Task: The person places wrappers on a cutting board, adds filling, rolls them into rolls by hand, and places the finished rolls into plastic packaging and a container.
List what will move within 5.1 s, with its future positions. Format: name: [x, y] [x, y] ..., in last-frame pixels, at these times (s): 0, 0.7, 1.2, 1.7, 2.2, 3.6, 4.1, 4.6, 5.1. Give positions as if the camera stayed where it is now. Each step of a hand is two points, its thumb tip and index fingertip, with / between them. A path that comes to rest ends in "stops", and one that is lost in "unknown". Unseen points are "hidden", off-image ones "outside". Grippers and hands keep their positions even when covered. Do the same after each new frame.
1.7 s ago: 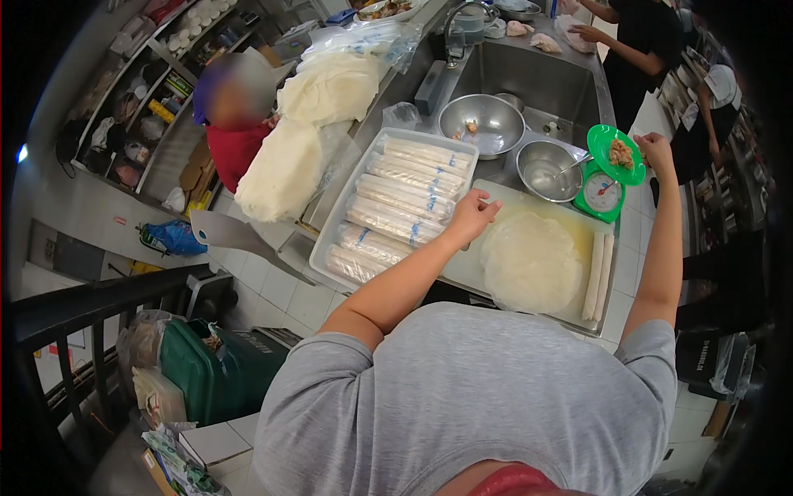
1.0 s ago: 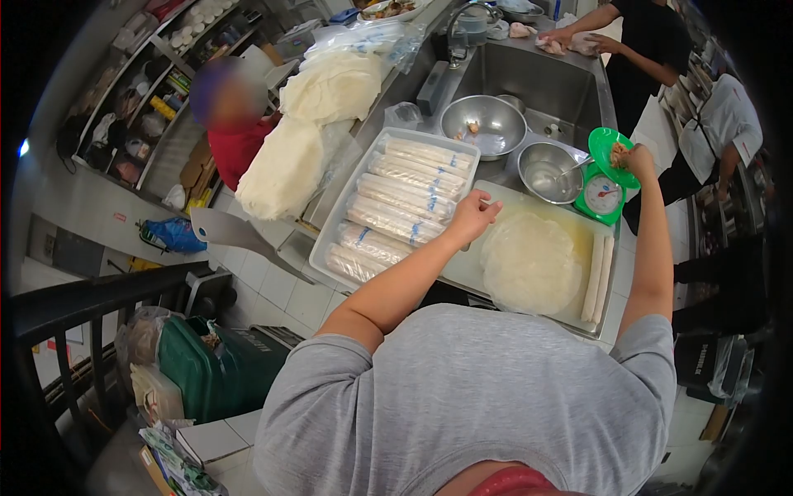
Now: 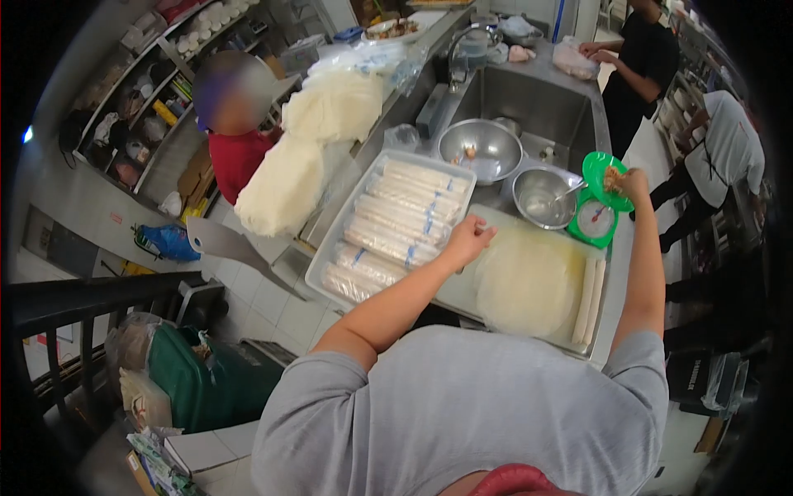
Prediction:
right hand: [616, 177]/[624, 180] [677, 123]/[670, 128] [561, 66]/[562, 70] [533, 203]/[536, 203] [643, 168]/[644, 167] [501, 150]/[502, 150] [622, 181]/[622, 176] [633, 168]/[634, 165] [592, 155]/[595, 149]

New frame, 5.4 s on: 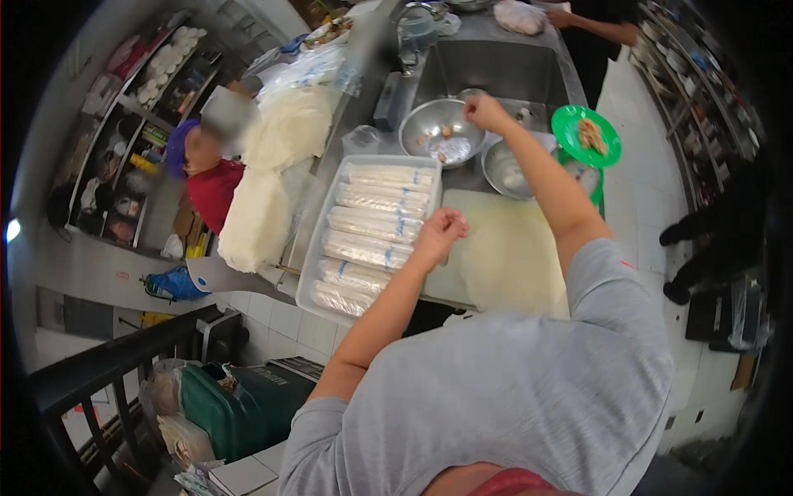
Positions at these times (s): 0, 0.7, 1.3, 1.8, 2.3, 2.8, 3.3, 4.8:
portion of minced meat filling: [591, 135] [591, 135] [593, 137] [594, 137] [594, 137] [593, 140] [582, 135] [516, 275]
right hand: [467, 117]/[466, 114] [477, 113]/[475, 111] [601, 132]/[597, 122] [605, 109]/[615, 105] [476, 125]/[476, 116] [580, 125]/[601, 122] [573, 140]/[586, 126] [518, 285]/[519, 253]

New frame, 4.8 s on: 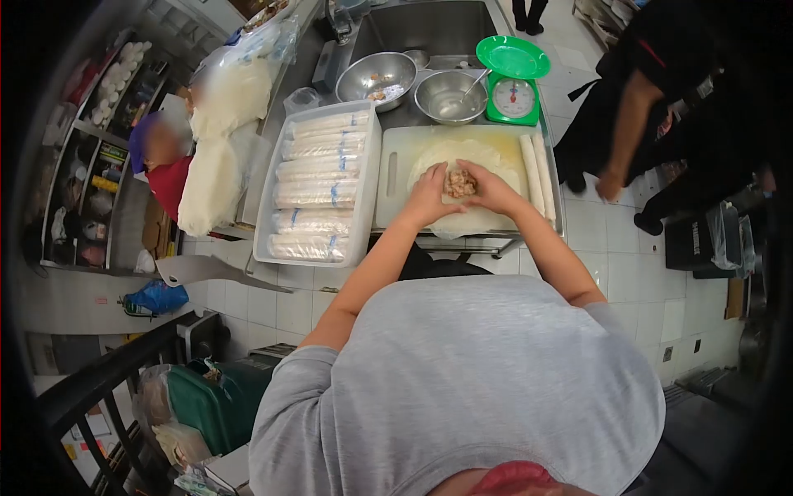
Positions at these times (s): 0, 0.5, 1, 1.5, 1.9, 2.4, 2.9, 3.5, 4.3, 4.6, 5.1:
portion of minced meat filling: [460, 184] [451, 187] [440, 185] [437, 189] [432, 185] [427, 187] [434, 186] [448, 186] [465, 182] [471, 180] [479, 183]
left hand: [461, 203]/[447, 169] [447, 192]/[441, 173] [443, 196]/[439, 176] [436, 193]/[433, 178] [433, 198]/[430, 181] [428, 193]/[425, 180] [427, 191]/[427, 178] [441, 194]/[441, 180] [462, 190]/[460, 177] [466, 192]/[463, 180] [480, 193]/[476, 182]
right hand: [467, 199]/[460, 167] [456, 183]/[452, 177] [448, 188]/[443, 174] [441, 184]/[440, 173] [440, 192]/[435, 177] [438, 190]/[439, 183] [435, 188]/[434, 180] [457, 191]/[454, 182] [473, 191]/[470, 178] [481, 196]/[476, 182] [484, 188]/[482, 178]

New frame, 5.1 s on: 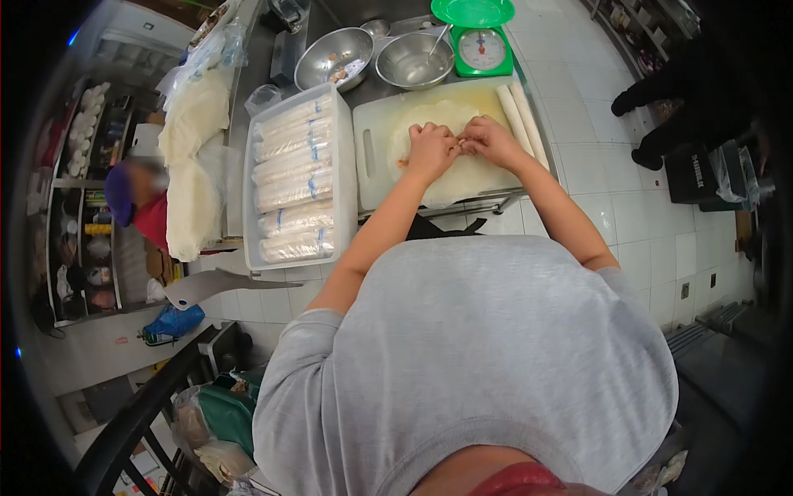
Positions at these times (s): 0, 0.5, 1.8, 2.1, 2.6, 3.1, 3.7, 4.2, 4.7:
portion of minced meat filling: [460, 145] [469, 140] [482, 141] [458, 146] [437, 151] [427, 154] [408, 157] [462, 145] [458, 146]
left hand: [463, 156]/[457, 144] [471, 155]/[465, 140] [489, 160]/[480, 138] [449, 165]/[433, 131] [416, 161]/[408, 154] [415, 166]/[404, 152] [396, 169]/[393, 164] [391, 171]/[386, 158] [455, 156]/[449, 141]
right hand: [467, 149]/[463, 139] [478, 151]/[472, 143] [491, 142]/[487, 136] [495, 151]/[489, 139] [473, 154]/[474, 144] [448, 155]/[447, 148] [414, 163]/[417, 155] [406, 171]/[396, 146] [473, 145]/[470, 141]

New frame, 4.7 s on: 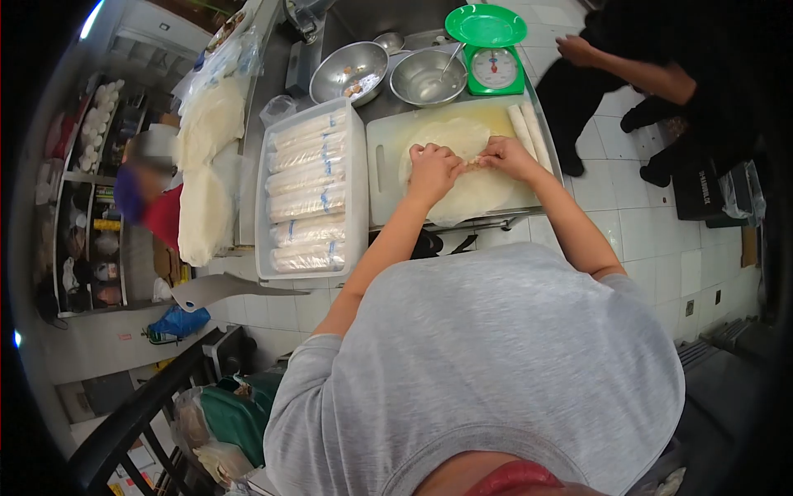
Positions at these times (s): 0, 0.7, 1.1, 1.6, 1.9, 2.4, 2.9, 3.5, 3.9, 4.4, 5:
thin pale spring roll wrapper: [460, 171] [460, 171] [455, 164] [459, 152] [466, 140] [453, 136] [452, 152] [456, 155] [453, 158] [451, 157] [445, 144]
left hand: [466, 175]/[460, 160] [465, 227]/[458, 196] [453, 214]/[450, 204] [446, 189]/[446, 186] [439, 116]/[435, 112] [449, 159]/[443, 143] [453, 175]/[444, 156] [445, 179]/[438, 161] [437, 181]/[430, 167] [423, 168]/[417, 164] [436, 154]/[427, 141]
right hand: [483, 165]/[481, 160] [501, 171]/[497, 157] [497, 198]/[491, 162] [504, 191]/[500, 183] [457, 182]/[453, 156] [458, 158]/[462, 147] [464, 168]/[465, 153] [479, 169]/[479, 151] [476, 174]/[478, 157] [476, 162]/[478, 146] [454, 150]/[451, 136]

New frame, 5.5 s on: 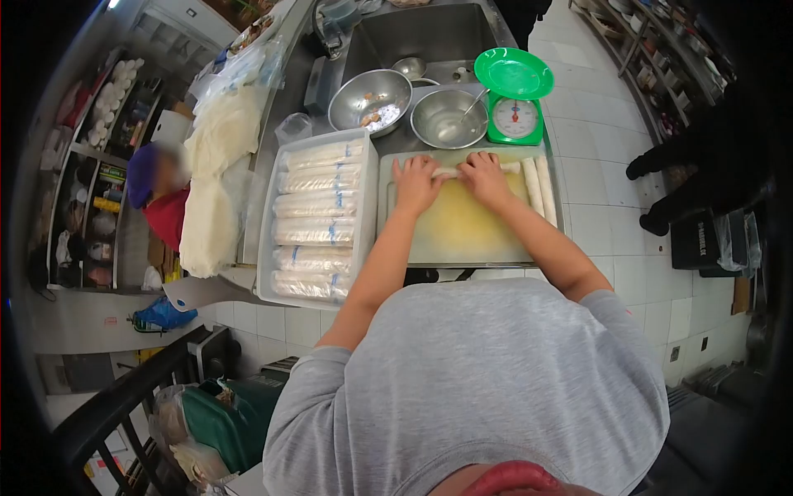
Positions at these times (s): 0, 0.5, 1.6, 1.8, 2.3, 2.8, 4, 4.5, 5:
thin pale spring roll wrapper: [454, 172] [444, 163] [386, 173] [390, 184] [385, 181] [388, 179] [403, 204] [437, 201] [416, 177]
left hand: [443, 176]/[440, 168] [430, 171]/[411, 163] [411, 167]/[410, 172] [414, 173]/[413, 173] [408, 168]/[403, 176] [410, 172]/[398, 178] [356, 166]/[377, 181] [396, 174]/[344, 124] [436, 185]/[430, 170]
right hand: [461, 181]/[461, 169] [458, 174]/[456, 158] [406, 172]/[403, 157] [396, 189]/[390, 176] [386, 227]/[382, 187] [411, 194]/[404, 174] [407, 227]/[405, 199] [431, 180]/[415, 192] [441, 149]/[421, 161]

